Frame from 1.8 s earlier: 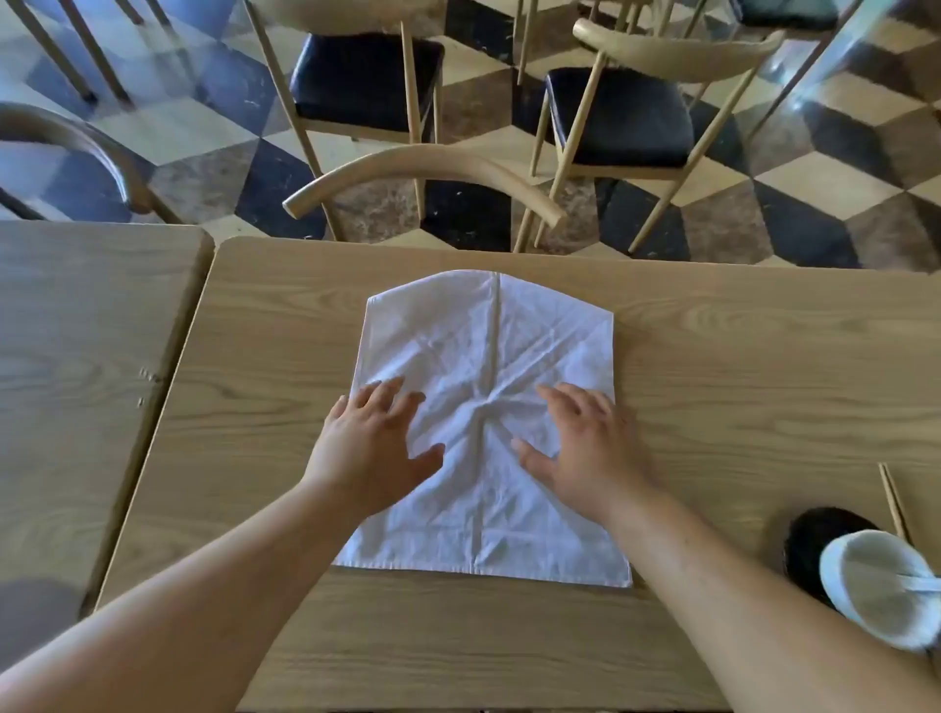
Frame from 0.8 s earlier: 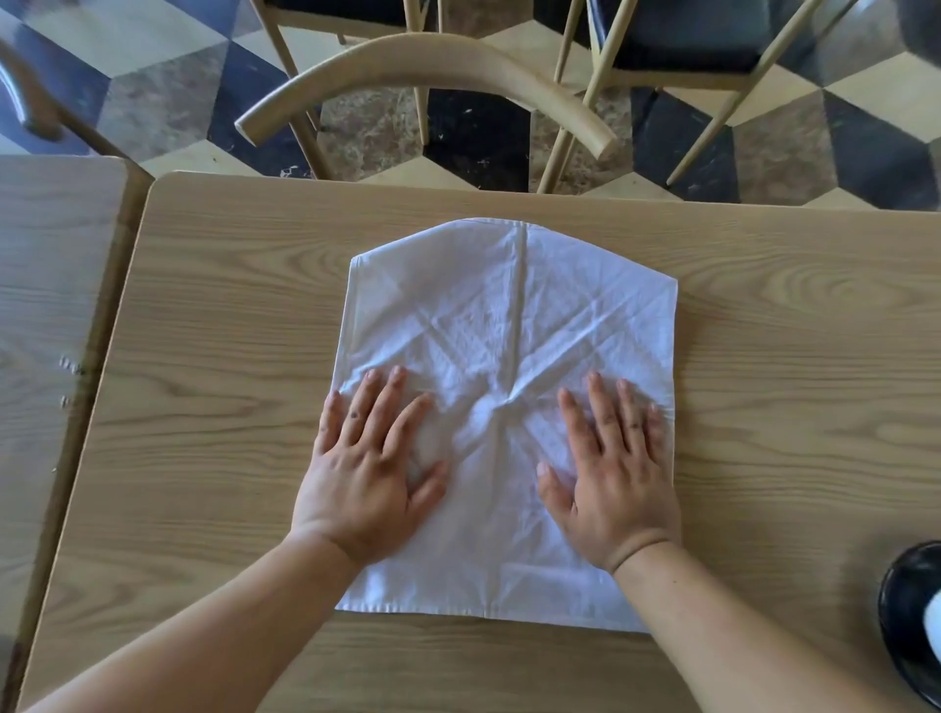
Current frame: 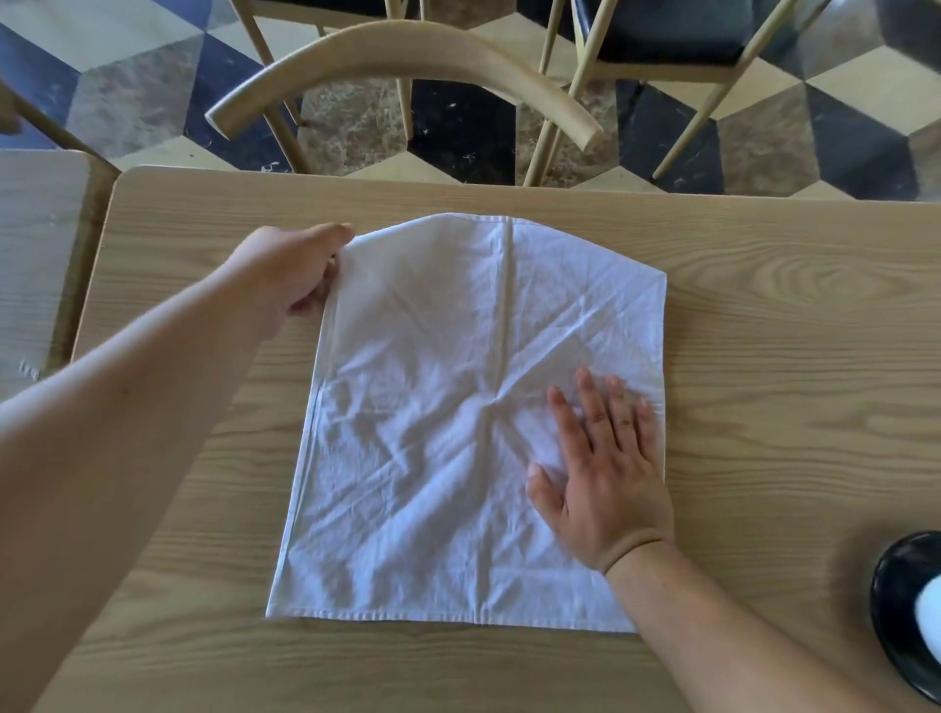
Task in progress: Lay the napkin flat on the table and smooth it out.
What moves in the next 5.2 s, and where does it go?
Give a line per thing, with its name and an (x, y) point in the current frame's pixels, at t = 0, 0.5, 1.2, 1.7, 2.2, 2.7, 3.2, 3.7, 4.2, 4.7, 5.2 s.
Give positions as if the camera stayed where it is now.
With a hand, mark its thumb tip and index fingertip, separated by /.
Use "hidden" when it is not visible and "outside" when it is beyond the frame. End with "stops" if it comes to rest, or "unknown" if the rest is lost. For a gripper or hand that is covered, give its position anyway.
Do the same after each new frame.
white cloth napkin: (487, 416) (488, 411) (488, 411) (491, 407) (488, 407) (491, 404) (491, 413) (480, 471) (478, 516) (472, 534) (472, 534)
left hand: (355, 223)/(347, 253) (354, 289)/(319, 253) (404, 471)/(389, 396) (402, 472)/(386, 397) (400, 472)/(384, 398) (402, 471)/(389, 395) (398, 479)/(382, 398) (387, 554)/(366, 468) (380, 606)/(361, 515) (376, 630)/(355, 533) (380, 631)/(358, 533)
right hand: (538, 462)/(565, 390) (538, 461)/(565, 388) (545, 453)/(563, 389) (658, 274)/(671, 266) (658, 244)/(679, 208) (558, 458)/(585, 391) (563, 503)/(587, 428) (561, 569)/(583, 489) (563, 619)/(585, 538) (572, 684)/(580, 595) outside

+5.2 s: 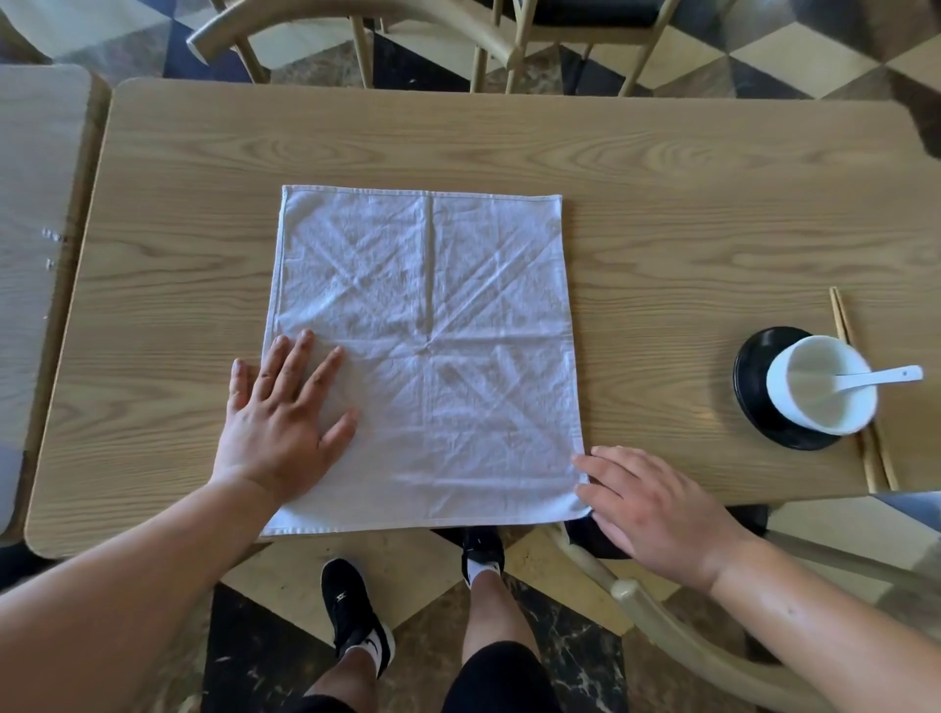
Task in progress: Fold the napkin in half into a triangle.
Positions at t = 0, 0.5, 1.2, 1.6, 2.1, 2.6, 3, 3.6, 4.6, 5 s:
white cloth napkin: (426, 353) (426, 352) (404, 350) (394, 337) (398, 332) (395, 329) (387, 324) (381, 318) (375, 298) (375, 290)
left hand: (352, 409)/(331, 343) (312, 382)/(297, 340) (278, 355)/(275, 313) (272, 357)/(272, 315) (263, 344)/(268, 315) (252, 339)/(249, 310) (250, 339)/(252, 308) (269, 351)/(264, 313) stops
right hand: (600, 510)/(586, 494) (582, 476)/(574, 476) (382, 287)/(377, 292) (311, 207)/(313, 211) (295, 189)/(299, 193) (325, 186)/(325, 196) (301, 168)/(305, 177) (290, 171)/(299, 161) (450, 180)/(449, 143) (450, 193)/(451, 139)

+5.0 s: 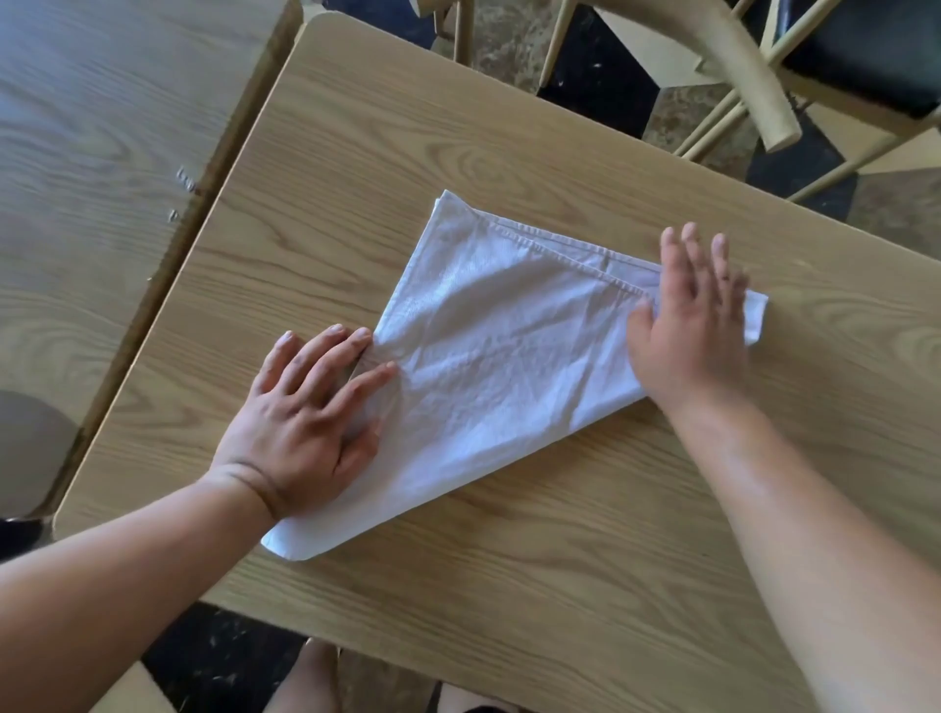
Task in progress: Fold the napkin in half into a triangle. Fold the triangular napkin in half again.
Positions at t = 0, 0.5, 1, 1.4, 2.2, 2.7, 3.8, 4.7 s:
white cloth napkin: (497, 350) (506, 353) (489, 370) (495, 361) (494, 354) (424, 392) (396, 418) (418, 417)
left hand: (369, 422)/(381, 361) (373, 424)/(387, 363) (367, 416)/(387, 367) (375, 425)/(386, 366) (375, 420)/(382, 362) (328, 385)/(353, 381) (329, 518)/(341, 448) (337, 516)/(346, 446)
right hand: (646, 301)/(680, 238) (359, 518)/(397, 441) (247, 630)/(283, 527) (466, 485)/(471, 413) (716, 333)/(735, 327) (448, 455)/(433, 437) (417, 497)/(433, 426) (393, 346)/(361, 289)

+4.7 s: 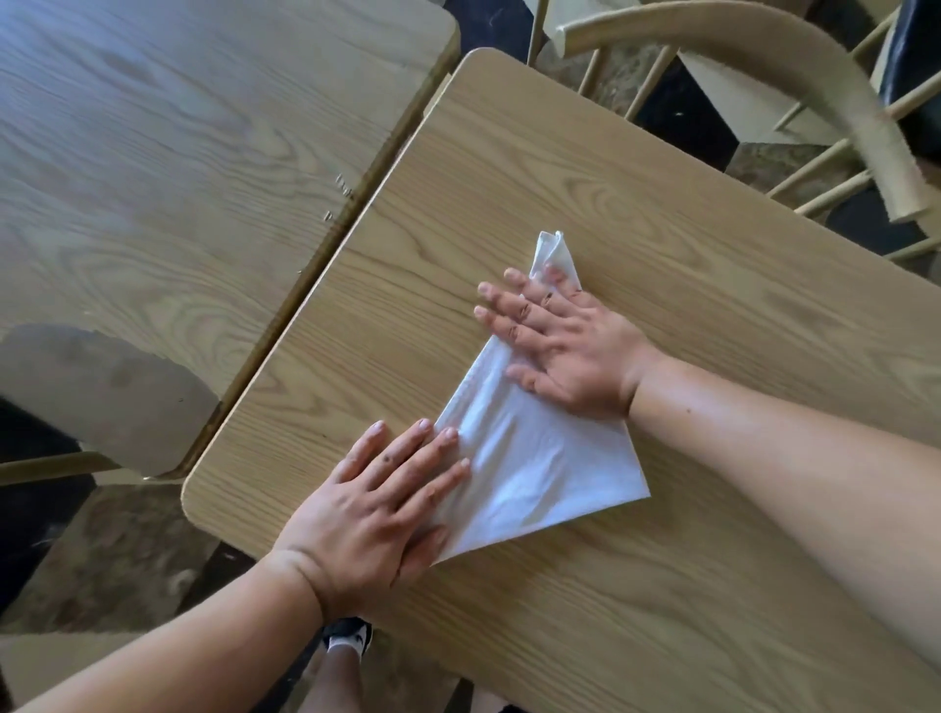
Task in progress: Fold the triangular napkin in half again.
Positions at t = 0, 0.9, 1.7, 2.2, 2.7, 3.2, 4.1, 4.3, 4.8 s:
white cloth napkin: (529, 434) (528, 419) (503, 471) (504, 470) (487, 418) (500, 373) (512, 371) stops
left hand: (439, 519)/(456, 452) (443, 530)/(424, 447) (436, 520)/(409, 494) (419, 473)/(445, 435) (414, 443)/(428, 407) (412, 448)/(428, 407) (411, 448)/(431, 400) (412, 451)/(428, 395) (412, 443)/(405, 361)
right hand: (511, 361)/(486, 303) (497, 566)/(491, 515) (525, 589)/(495, 567) (498, 614)/(463, 583) (491, 363)/(489, 365) (477, 284)/(480, 287) (436, 360)/(488, 307) (430, 364)/(475, 308) (435, 414)/(450, 341)

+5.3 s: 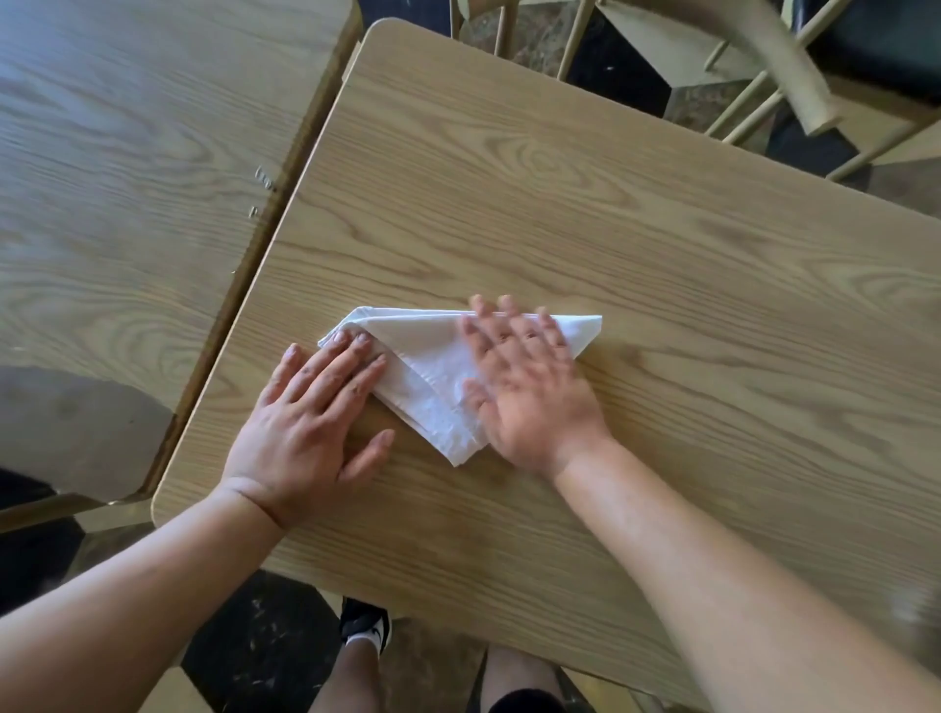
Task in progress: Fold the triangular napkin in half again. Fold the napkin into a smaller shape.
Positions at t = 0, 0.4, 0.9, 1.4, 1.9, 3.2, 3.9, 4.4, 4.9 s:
white cloth napkin: (453, 368) (458, 372) (435, 359) (473, 368) (476, 369) (480, 425) (482, 398) (481, 369) (476, 376)
left hand: (385, 424)/(370, 351) (387, 425)/(371, 357) (573, 371)/(562, 309) (443, 349)/(442, 286) (445, 350)/(443, 289) (413, 471)/(436, 438) (409, 402)/(410, 376) (412, 410)/(408, 369) (416, 407)/(405, 354)
right hand: (470, 378)/(474, 314) (562, 343)/(574, 287) (563, 353)/(575, 288) (564, 343)/(578, 286) (563, 343)/(575, 288) (522, 498)/(483, 484) (470, 370)/(490, 389) (479, 331)/(459, 328) (458, 341)/(501, 352)

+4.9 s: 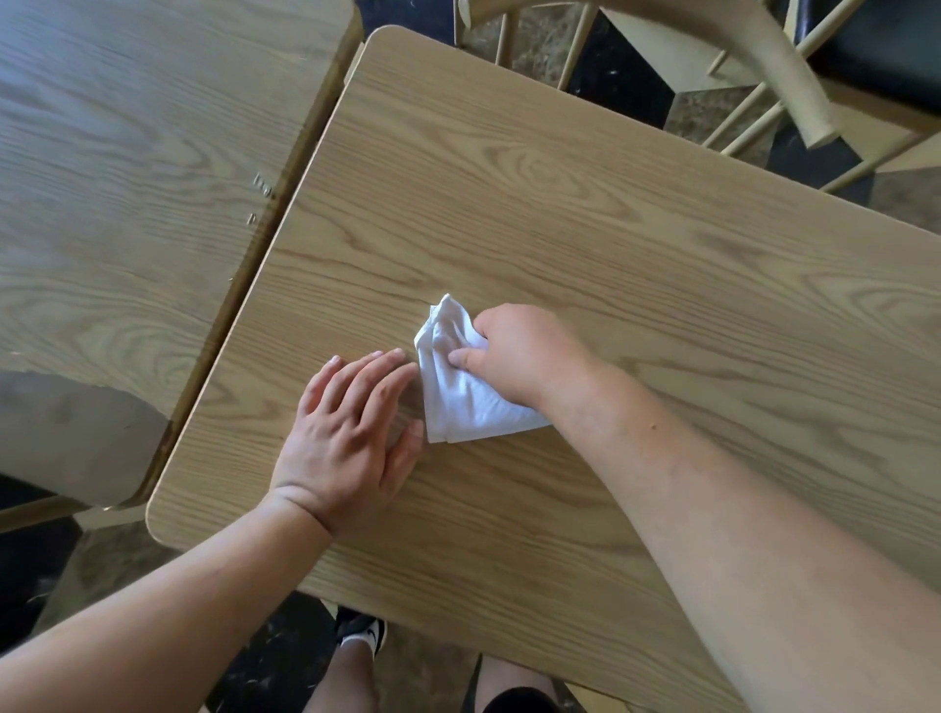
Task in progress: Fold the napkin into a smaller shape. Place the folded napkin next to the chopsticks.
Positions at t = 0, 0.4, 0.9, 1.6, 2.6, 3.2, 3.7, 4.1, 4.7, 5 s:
white cloth napkin: (470, 387) (455, 385) (478, 387) (450, 351) (481, 386) (479, 389) (475, 395) (627, 487) outside outside
left hand: (410, 417)/(400, 363) (433, 438)/(432, 378) (434, 438)/(434, 377) (547, 409)/(565, 348) (471, 335)/(488, 289) (487, 390)/(470, 320) (478, 378)/(452, 352) (623, 498)/(592, 474) outside outside
right hand: (453, 352)/(495, 363) (456, 344)/(480, 311) (528, 400)/(546, 347) (533, 406)/(546, 360) (527, 402)/(547, 349) (532, 397)/(549, 347) (526, 400)/(539, 352) (660, 484)/(690, 454) outside outside

